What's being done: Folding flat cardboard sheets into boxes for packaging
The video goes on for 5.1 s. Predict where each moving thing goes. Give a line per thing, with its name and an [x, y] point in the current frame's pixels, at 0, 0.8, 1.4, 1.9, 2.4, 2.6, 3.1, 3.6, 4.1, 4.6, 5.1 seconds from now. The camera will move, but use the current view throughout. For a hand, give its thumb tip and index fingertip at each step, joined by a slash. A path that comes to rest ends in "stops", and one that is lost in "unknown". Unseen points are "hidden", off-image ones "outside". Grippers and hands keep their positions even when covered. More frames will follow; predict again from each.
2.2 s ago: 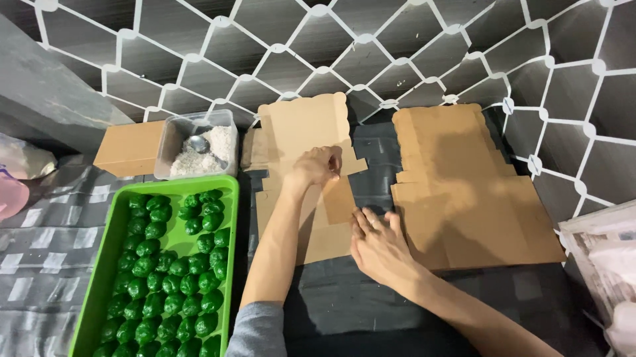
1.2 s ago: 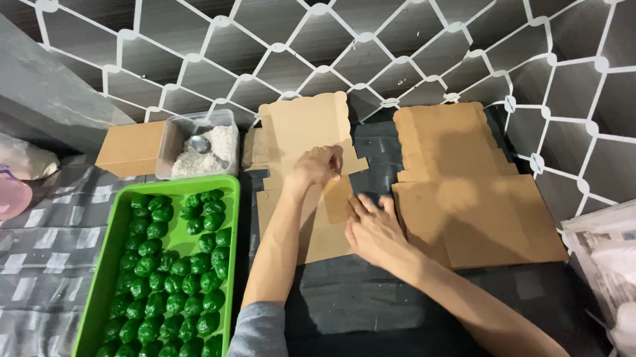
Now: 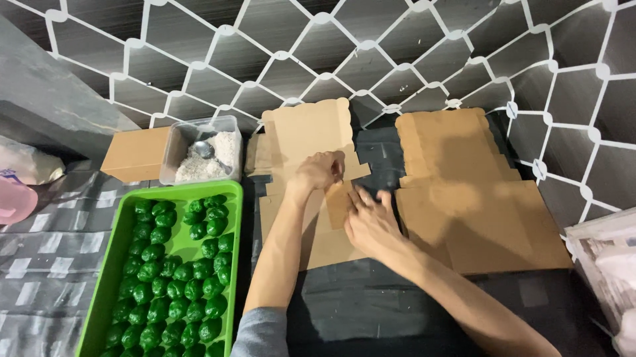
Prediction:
right hand: [350, 219]/[350, 201] [350, 221]/[350, 201] [343, 206]/[344, 192] [355, 236]/[355, 220] [346, 212]/[348, 197] [352, 236]/[351, 218] [341, 210]/[345, 194] [353, 232]/[352, 216] [351, 220]/[350, 202] [346, 213]/[347, 195] [353, 238]/[351, 219]

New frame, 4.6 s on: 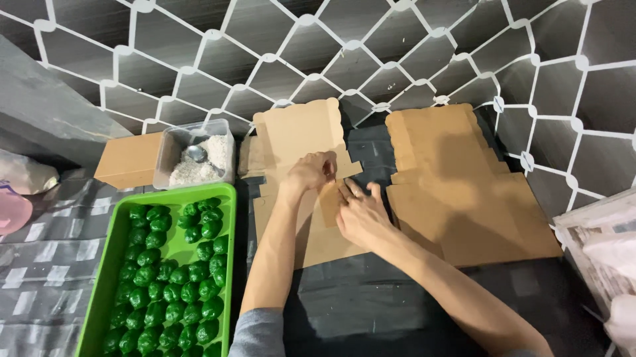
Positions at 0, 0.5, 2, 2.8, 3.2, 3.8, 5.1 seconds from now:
right hand: [340, 211]/[341, 194] [348, 235]/[345, 216] [344, 221]/[342, 203] [344, 216]/[345, 203] [345, 222]/[344, 206] [347, 239]/[347, 221] [336, 204]/[337, 186]

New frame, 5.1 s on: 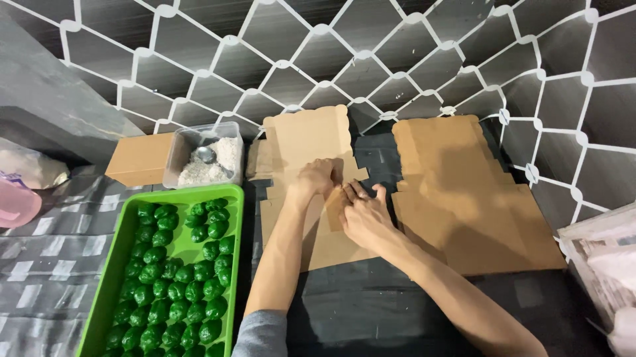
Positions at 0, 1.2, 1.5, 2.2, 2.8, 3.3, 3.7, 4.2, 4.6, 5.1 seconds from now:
right hand: [342, 210]/[342, 192] [353, 238]/[352, 224] [346, 222]/[346, 207] [350, 238]/[351, 225] [351, 236]/[353, 222] [346, 212]/[345, 198] [348, 235]/[349, 221] [340, 206]/[339, 189] [353, 241]/[352, 222] [348, 213]/[349, 201]

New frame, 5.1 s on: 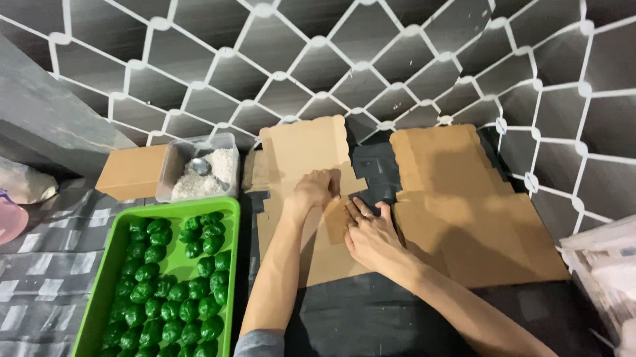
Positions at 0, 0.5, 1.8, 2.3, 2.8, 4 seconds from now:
right hand: [348, 228]/[348, 216] [347, 225]/[349, 216] [347, 248]/[348, 230] [348, 240]/[343, 218] [347, 228]/[344, 210] [349, 250]/[350, 237]

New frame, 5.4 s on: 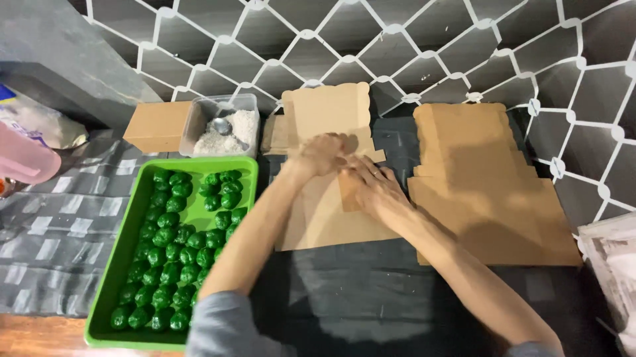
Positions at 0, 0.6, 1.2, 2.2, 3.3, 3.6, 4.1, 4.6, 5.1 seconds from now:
left hand: [345, 167]/[339, 156] [305, 198]/[291, 171] [293, 187]/[282, 164] [333, 210]/[314, 175] [344, 232]/[316, 198] [343, 234]/[315, 197] [345, 237]/[317, 203] [343, 210]/[315, 181] [338, 247]/[312, 215]
right hand: [346, 186]/[351, 173] [343, 196]/[348, 183] [344, 192]/[347, 179] [350, 197]/[342, 194] [330, 206]/[333, 184] [327, 205]/[334, 185] [330, 205]/[331, 182] [340, 205]/[343, 194] [329, 204]/[329, 181]

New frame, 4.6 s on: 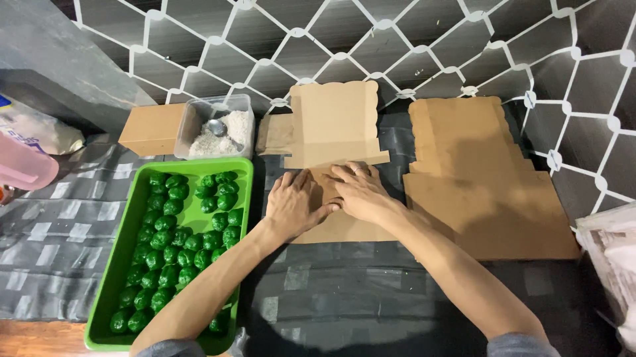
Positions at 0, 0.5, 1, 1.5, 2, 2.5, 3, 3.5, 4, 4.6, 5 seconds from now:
left hand: [338, 208]/[310, 180] [334, 246]/[308, 214] [335, 224]/[309, 198] [338, 212]/[314, 187] [341, 239]/[312, 211] [335, 208]/[310, 184] [333, 225]/[310, 205] [337, 231]/[311, 208] [334, 203]/[309, 183] [330, 215]/[308, 199] [329, 220]/[312, 205]
right hand: [336, 203]/[339, 192] [325, 203]/[324, 180] [324, 203]/[332, 184] [330, 204]/[338, 190] [323, 203]/[326, 181] [336, 202]/[342, 192] [326, 200]/[328, 181] [328, 203]/[331, 184] [337, 203]/[341, 193] [324, 203]/[333, 184] [326, 204]/[331, 186]

